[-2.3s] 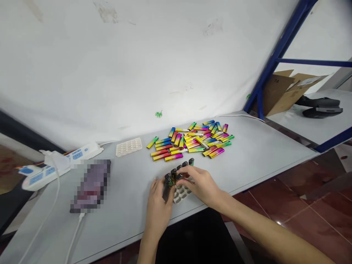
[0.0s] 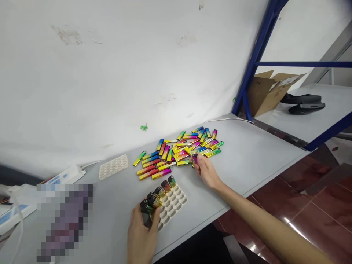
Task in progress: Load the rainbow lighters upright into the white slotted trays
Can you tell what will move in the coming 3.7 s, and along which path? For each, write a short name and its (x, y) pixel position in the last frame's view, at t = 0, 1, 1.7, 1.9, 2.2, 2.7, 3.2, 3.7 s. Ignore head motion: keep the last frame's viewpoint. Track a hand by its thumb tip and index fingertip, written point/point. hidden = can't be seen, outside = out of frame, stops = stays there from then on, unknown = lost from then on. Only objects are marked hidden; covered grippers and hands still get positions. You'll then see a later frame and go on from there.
white slotted tray with lighters: (169, 205) (173, 207) (173, 207) (174, 206) (174, 207) (173, 207) (173, 210) (168, 215)
magenta rainbow lighter: hidden (198, 163) (197, 164) (197, 164) (196, 164) (196, 163) (174, 198) (169, 203)

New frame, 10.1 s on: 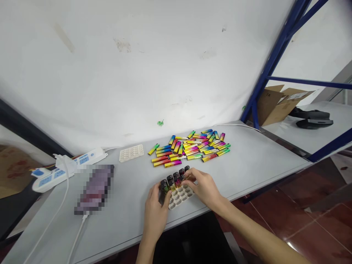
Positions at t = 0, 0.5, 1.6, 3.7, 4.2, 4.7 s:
red and yellow rainbow lighter: (210, 157) (210, 157) (208, 156) (209, 159) (202, 162) (192, 173)
right hand: (183, 182)/(185, 179) (188, 173)/(194, 176) (206, 152)/(203, 155) (212, 151)/(206, 161) (201, 160)/(201, 161) (195, 172)/(195, 171)

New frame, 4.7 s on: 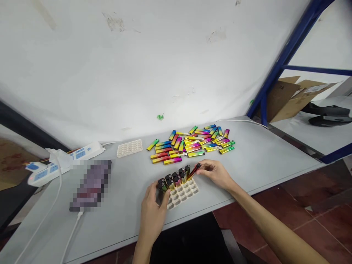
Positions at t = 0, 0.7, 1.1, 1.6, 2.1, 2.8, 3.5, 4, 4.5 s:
white slotted tray with lighters: (181, 191) (181, 192) (181, 192) (181, 191) (179, 192) (181, 182) stops
red and yellow rainbow lighter: (193, 172) (191, 172) (188, 174) (189, 165) stops
green and yellow rainbow lighter: (196, 153) (196, 153) (196, 153) (200, 156) (204, 159) (218, 157) (216, 166) (218, 164) (219, 163)
left hand: (167, 188)/(162, 182) (168, 188)/(161, 182) (168, 189)/(162, 182) (166, 194)/(154, 181) (170, 204)/(154, 184) (174, 194)/(160, 175) stops
right hand: (196, 171)/(196, 170) (192, 173)/(193, 175) (191, 174)/(189, 175) (202, 161)/(204, 154) (207, 157)/(206, 158) (213, 157)/(211, 154) (216, 157)/(218, 173) (219, 156)/(219, 172) (224, 155)/(211, 163)

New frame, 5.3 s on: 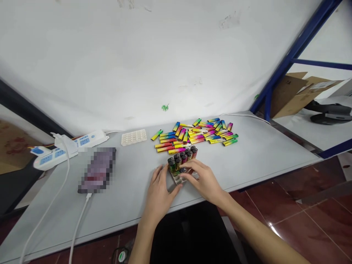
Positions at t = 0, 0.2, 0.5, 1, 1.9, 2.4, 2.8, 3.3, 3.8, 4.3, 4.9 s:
green and yellow rainbow lighter: (182, 170) (177, 173) (176, 170) stops
green and gold rainbow lighter: hidden hidden hidden hidden (195, 139) (198, 129) (202, 134) (202, 133) (203, 137) (203, 140) (205, 140)
right hand: (181, 174)/(179, 169) (177, 176)/(175, 171) (178, 172)/(180, 172) (198, 138)/(200, 145) (198, 133)/(196, 132) (201, 131)/(203, 132) (203, 132)/(202, 134) (203, 130)/(201, 133) (208, 125)/(201, 138) (203, 129)/(200, 139) (205, 130)/(203, 139)

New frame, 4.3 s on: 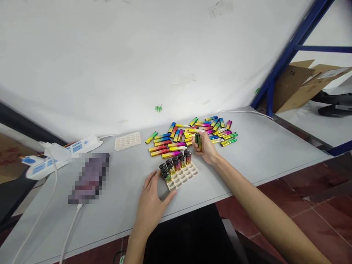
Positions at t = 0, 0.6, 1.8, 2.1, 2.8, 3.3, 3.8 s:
green and gold rainbow lighter: (199, 142) (200, 141) (177, 173) (173, 176) (173, 173) stops
green-tipped rainbow lighter: (229, 142) (229, 142) (229, 142) (229, 142) (229, 142) (224, 149) (207, 144)
right hand: (198, 131)/(195, 141) (200, 131)/(198, 141) (177, 179)/(179, 170) (172, 180)/(176, 174) (216, 149)/(220, 142) (222, 152)/(223, 145) (207, 138)/(204, 148)

